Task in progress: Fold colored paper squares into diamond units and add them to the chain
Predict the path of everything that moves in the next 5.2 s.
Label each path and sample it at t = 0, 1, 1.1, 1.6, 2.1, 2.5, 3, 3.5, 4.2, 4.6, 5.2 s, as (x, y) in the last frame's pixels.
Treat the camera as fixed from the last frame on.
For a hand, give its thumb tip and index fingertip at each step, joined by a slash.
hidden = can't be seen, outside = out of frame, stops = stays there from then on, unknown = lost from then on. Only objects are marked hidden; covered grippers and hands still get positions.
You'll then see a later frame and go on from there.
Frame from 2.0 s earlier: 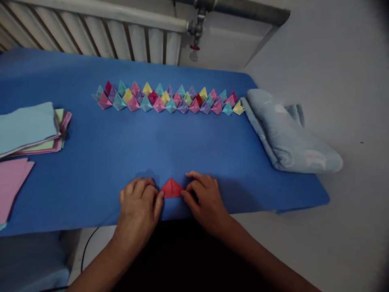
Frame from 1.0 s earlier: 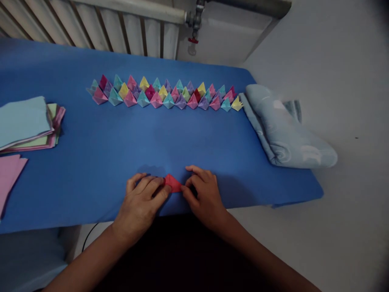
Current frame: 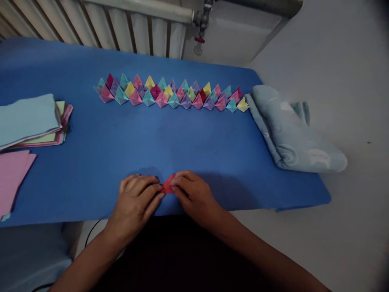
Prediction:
red folded paper: (169, 185) (169, 183) (168, 183) (168, 187) (173, 185) (171, 186) (175, 187) (178, 187) stops
left hand: (160, 195)/(164, 188) (163, 187)/(163, 181) (162, 187)/(164, 179) (158, 187)/(166, 185) (161, 202)/(175, 192) (159, 203)/(173, 190) (159, 203)/(173, 191) (173, 192)/(172, 190) stops
right hand: (175, 186)/(170, 191) (170, 189)/(170, 191) (170, 188)/(170, 191) (173, 179)/(171, 184) (174, 171)/(172, 174) (175, 209)/(173, 189) (167, 210)/(167, 185) (207, 200)/(201, 188) stops

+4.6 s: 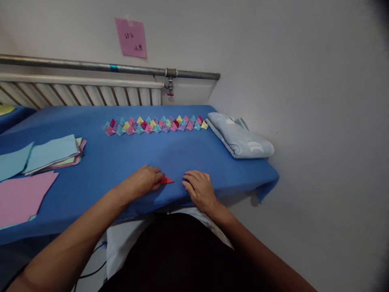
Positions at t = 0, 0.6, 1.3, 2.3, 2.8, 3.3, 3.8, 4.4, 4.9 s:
red folded paper: (166, 180) (165, 180) (165, 178) (162, 178) (164, 178) (164, 178) (164, 163) (164, 162) (167, 169)
left hand: (161, 182)/(160, 184) (162, 181)/(162, 184) (159, 180)/(163, 182) (158, 181)/(163, 181) (156, 180)/(161, 182) (160, 180)/(161, 182) (154, 162)/(157, 164) (160, 165)/(164, 163) (161, 167)/(164, 165)
right hand: (184, 181)/(181, 178) (184, 181)/(181, 178) (171, 188)/(167, 181) (167, 187)/(165, 181) (164, 189)/(161, 182) (164, 188)/(161, 180) (165, 173)/(168, 173) (168, 163)/(163, 159) (174, 167)/(164, 162)

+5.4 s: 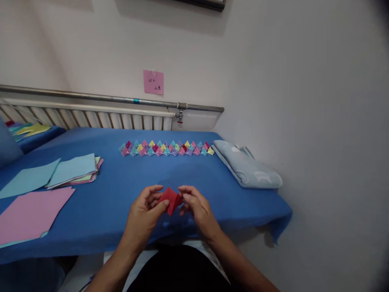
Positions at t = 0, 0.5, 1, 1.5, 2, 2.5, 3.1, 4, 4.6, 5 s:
red folded paper: (171, 200) (171, 204) (170, 203) (172, 208) (172, 211) (172, 211) (171, 220) (168, 213) (164, 224) (164, 221)
left hand: (171, 199)/(163, 188) (172, 204)/(167, 198) (176, 209)/(170, 219) (174, 216)/(168, 223) (172, 219)/(166, 225) (172, 216)/(165, 230) (169, 210)/(163, 225) (158, 211)/(159, 216) (156, 222)/(164, 221) (158, 228)/(164, 221)
right hand: (182, 198)/(176, 191) (175, 198)/(177, 206) (177, 197)/(178, 205) (172, 201)/(174, 193) (171, 203)/(169, 202) (173, 201)/(170, 204) (168, 203)/(167, 208) (166, 202)/(166, 209) (160, 208)/(161, 208) (171, 226)/(166, 219)

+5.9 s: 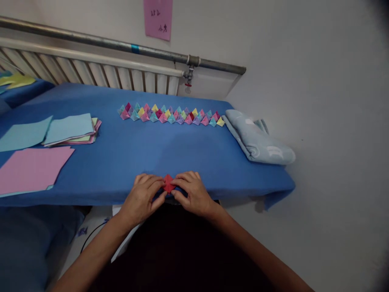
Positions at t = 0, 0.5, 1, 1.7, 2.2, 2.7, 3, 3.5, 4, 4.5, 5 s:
left hand: (165, 191)/(168, 184) (165, 188)/(168, 184) (166, 188)/(171, 183) (166, 185)/(170, 182) (166, 186)/(169, 183) (167, 184)/(169, 183) (166, 180)/(167, 183) (163, 178)/(159, 183) (164, 178)/(158, 183) (160, 179)/(154, 178) (168, 180)/(174, 181)
right hand: (173, 191)/(169, 184) (173, 189)/(170, 185) (175, 187)/(170, 183) (176, 183)/(173, 184) (173, 186)/(171, 185) (175, 183)/(174, 185) (175, 180)/(175, 183) (175, 178)/(176, 183) (175, 178)/(176, 183) (176, 180)/(180, 181) (179, 180)/(181, 180)

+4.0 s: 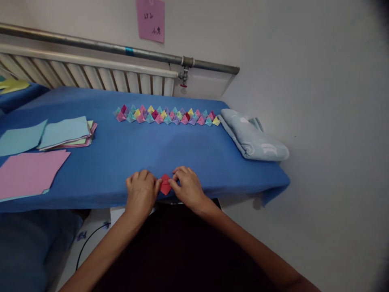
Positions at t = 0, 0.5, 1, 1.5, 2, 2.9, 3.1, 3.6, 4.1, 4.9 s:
red folded paper: (165, 184) (164, 185) (165, 186) (165, 182) (168, 169) (166, 185) (166, 185) (166, 182) stops
left hand: (161, 179)/(155, 183) (156, 180)/(151, 179) (165, 180)/(170, 181) (160, 179)/(159, 176) (165, 174)/(162, 170) (160, 188)/(166, 183) (160, 188)/(165, 186) (160, 186)/(161, 185) (161, 180)/(158, 183) (163, 177)/(155, 182)
right hand: (171, 178)/(172, 182) (172, 180)/(176, 180) (176, 179)/(178, 179) (183, 172)/(184, 171) (168, 175)/(168, 174) (172, 192)/(166, 184) (173, 191)/(167, 186) (174, 187)/(172, 187) (173, 183)/(174, 187) (173, 182)/(175, 186)

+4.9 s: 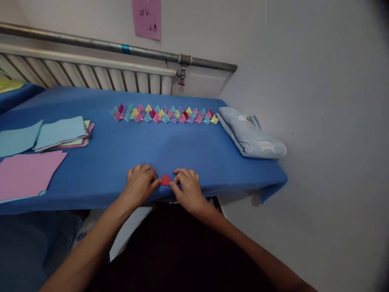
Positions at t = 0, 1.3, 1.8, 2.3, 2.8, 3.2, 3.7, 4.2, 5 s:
red folded paper: (165, 180) (168, 181) (168, 179) (165, 166) (165, 170) (159, 170) (161, 178) (161, 174) (164, 181)
left hand: (161, 176)/(154, 181) (164, 185)/(167, 181) (167, 179)/(166, 182) (162, 168)/(163, 170) (163, 168)/(164, 165) (162, 172)/(157, 166) (164, 181)/(160, 170) (163, 179)/(162, 187) (166, 183)/(161, 195)
right hand: (172, 181)/(174, 185) (173, 188)/(170, 182) (173, 178)/(170, 179) (166, 169)/(167, 161) (171, 167)/(163, 166) (172, 176)/(160, 171) (163, 177)/(161, 178) (164, 177)/(164, 181) (166, 176)/(166, 181)

